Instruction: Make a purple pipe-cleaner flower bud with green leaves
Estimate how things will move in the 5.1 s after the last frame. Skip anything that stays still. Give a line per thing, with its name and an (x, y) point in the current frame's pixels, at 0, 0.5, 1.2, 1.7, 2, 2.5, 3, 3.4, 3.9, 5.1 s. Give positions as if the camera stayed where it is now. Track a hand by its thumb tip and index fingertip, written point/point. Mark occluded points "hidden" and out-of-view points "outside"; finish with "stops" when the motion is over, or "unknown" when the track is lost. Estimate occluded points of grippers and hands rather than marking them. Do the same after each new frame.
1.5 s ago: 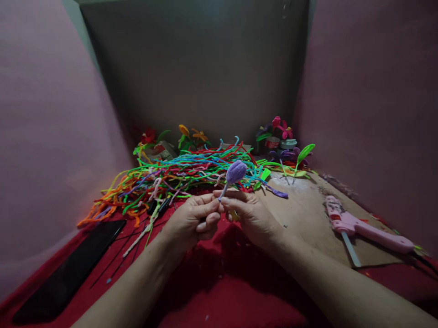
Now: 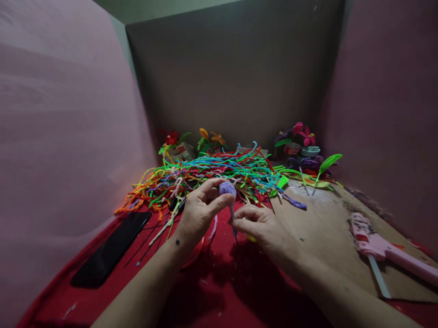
purple pipe-cleaner flower bud: (228, 193) (231, 199) (260, 185) (256, 183) (255, 181) (257, 183) (253, 181) (255, 183) (261, 184) (259, 185)
small yellowish tape roll: (251, 238) (251, 238) (256, 219) (254, 222) (255, 218) (256, 220) (253, 224) (246, 226) (250, 220) (249, 220)
left hand: (233, 196)/(229, 186) (233, 189)/(231, 193) (246, 209)/(248, 211) (240, 205)/(242, 211) (242, 205)/(241, 211) (245, 212)/(244, 216) (239, 205)/(239, 216) (241, 210)/(241, 218) (243, 212)/(244, 210) (244, 208)/(248, 215)
right hand: (234, 223)/(237, 231) (235, 227)/(236, 226) (246, 203)/(244, 200) (241, 206)/(238, 203) (244, 208)/(240, 198) (244, 209)/(245, 201) (241, 208)/(239, 201) (242, 211)/(236, 200) (245, 207)/(244, 201) (243, 209)/(240, 204)

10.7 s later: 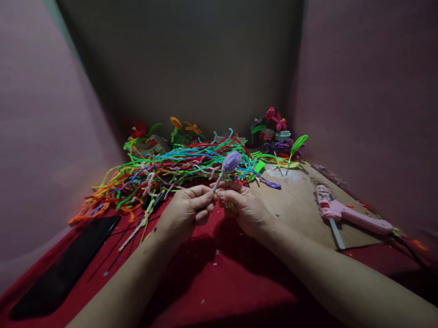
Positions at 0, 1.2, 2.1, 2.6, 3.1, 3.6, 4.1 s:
purple pipe-cleaner flower bud: (230, 165) (236, 166) (237, 168) (234, 166) (234, 167) (236, 167) (239, 168)
left hand: (216, 193)/(214, 201) (220, 197)/(219, 199) (219, 199)/(224, 201) (216, 199)/(215, 206) (221, 195)/(218, 205) (219, 198)/(218, 202) (221, 197)/(219, 198)

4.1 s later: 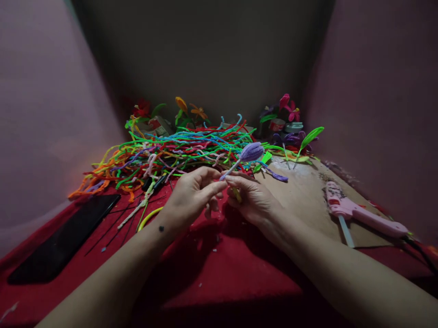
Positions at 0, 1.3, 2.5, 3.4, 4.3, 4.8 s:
right hand: (227, 181)/(228, 177) (226, 180)/(225, 175) (221, 182)/(218, 178) (224, 178)/(221, 178) (228, 176)/(229, 175) (225, 178)/(226, 178)

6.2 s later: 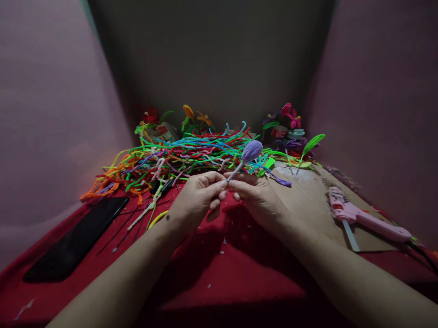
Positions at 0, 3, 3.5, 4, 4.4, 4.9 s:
purple pipe-cleaner flower bud: (250, 154) (313, 137) (297, 149) (271, 160) (263, 158) (267, 161)
green pipe-cleaner leaf: (270, 163) hidden (247, 136) (241, 156) stops
small yellowish tape roll: hidden (302, 181) (274, 182) (257, 197) hidden hidden
right hand: (231, 183)/(227, 179) (304, 168)/(286, 163) (273, 166)/(269, 167) (251, 184)/(247, 185) (249, 186)/(244, 185) (250, 186)/(247, 189)

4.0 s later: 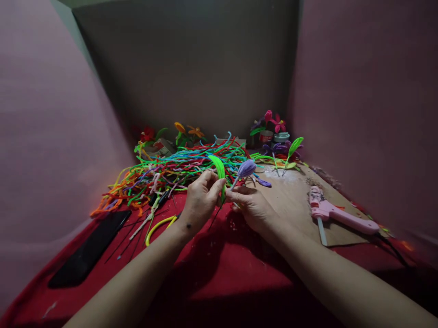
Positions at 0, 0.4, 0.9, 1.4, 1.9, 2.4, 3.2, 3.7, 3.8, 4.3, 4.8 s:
purple pipe-cleaner flower bud: (245, 170) (239, 169) (242, 171) (238, 171) (241, 170) (238, 167) (232, 163) (233, 170) (236, 173) (234, 164) (242, 165)
green pipe-cleaner leaf: (219, 169) (218, 168) (220, 168) (224, 170) (228, 169) (226, 171) (222, 176) (244, 179) (245, 182) (247, 173) (243, 179)
small yellowish tape roll: (235, 204) hidden hidden hidden hidden hidden (220, 198) (218, 195) stops
left hand: (225, 180)/(219, 188) (228, 192)/(225, 194) (226, 198)/(224, 203) (226, 198)/(226, 203) (226, 203)/(228, 203) (220, 199)/(225, 200) (218, 197)/(220, 206) (222, 213)/(222, 220) (221, 216)/(220, 224) (224, 203)/(226, 200) (223, 207)/(222, 217)
right hand: (227, 193)/(227, 194) (227, 195)/(225, 194) (227, 195)/(227, 197) (225, 194)/(226, 200) (225, 194)/(227, 196) (222, 199)/(222, 195) (220, 203)/(215, 194) (223, 212)/(218, 209) (224, 210)/(217, 211) (222, 195)/(216, 194) (222, 205)/(217, 191)

